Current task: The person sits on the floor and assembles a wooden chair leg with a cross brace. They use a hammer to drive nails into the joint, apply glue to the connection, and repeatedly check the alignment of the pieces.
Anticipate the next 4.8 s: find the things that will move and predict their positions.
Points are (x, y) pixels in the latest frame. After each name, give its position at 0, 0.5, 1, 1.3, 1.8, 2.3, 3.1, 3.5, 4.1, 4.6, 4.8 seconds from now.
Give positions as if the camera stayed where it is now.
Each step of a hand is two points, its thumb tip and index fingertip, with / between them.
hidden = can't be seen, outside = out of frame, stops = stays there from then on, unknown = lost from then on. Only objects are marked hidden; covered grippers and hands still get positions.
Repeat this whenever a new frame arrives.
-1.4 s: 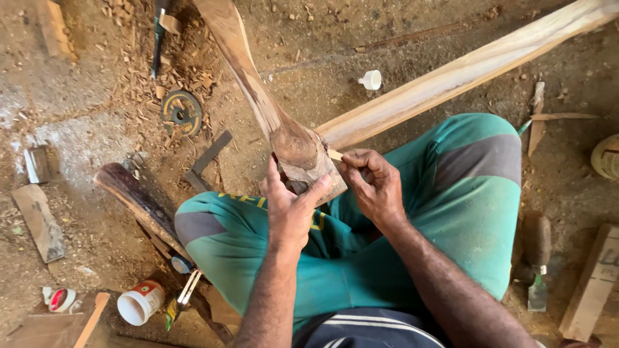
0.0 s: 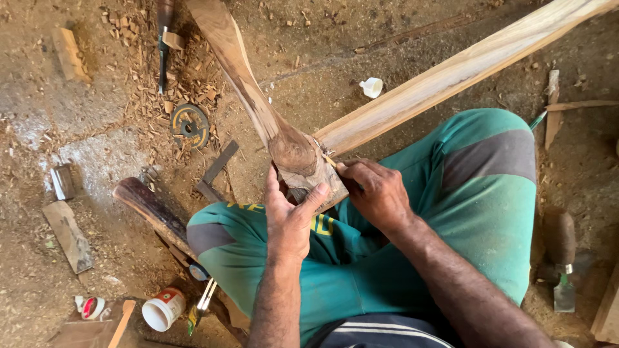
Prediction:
carved wooden chair leg with cross brace: (309, 150) (308, 150) (308, 149) (308, 149) (309, 149) (307, 149) (310, 150) (309, 151) (308, 155) (312, 163) (316, 168)
small wooden glue stick: (331, 161) (332, 159) (343, 155) (334, 161) (327, 165) (330, 151) (328, 164) (329, 161) (327, 168) hidden hidden
left hand: (325, 187)/(287, 153) (323, 188)/(287, 155) (321, 186)/(286, 155) (321, 187)/(288, 154) (320, 189)/(287, 154) (320, 190)/(289, 157) (320, 190)/(289, 157) (320, 192)/(288, 159) (319, 193)/(287, 160) (307, 194)/(295, 176) (290, 188)/(293, 178)
right hand: (344, 180)/(344, 170) (344, 172)/(346, 162) (350, 170)/(355, 163) (339, 173)/(348, 167) (342, 182)/(342, 169) (345, 167)/(344, 153) (341, 180)/(342, 170) (343, 178)/(342, 162) (337, 182)/(339, 172) (367, 185)/(365, 177) (482, 151)/(480, 151)

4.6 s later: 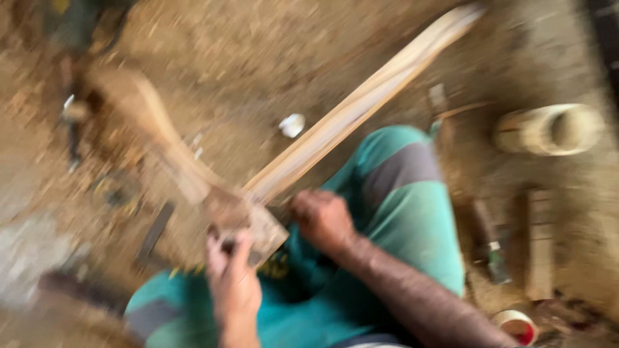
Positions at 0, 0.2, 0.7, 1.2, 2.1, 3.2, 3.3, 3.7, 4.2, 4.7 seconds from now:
carved wooden chair leg with cross brace: (240, 205) (246, 208) (287, 175) (258, 224) outside outside outside outside outside outside
left hand: (240, 237)/(227, 221) (223, 235)/(227, 223) (284, 216)/(281, 202) (259, 312)/(252, 293) outside outside outside outside outside outside
right hand: (296, 214)/(292, 208) (377, 165)/(376, 165) (418, 64)/(419, 62) (323, 113)/(326, 102) outside outside outside outside outside outside

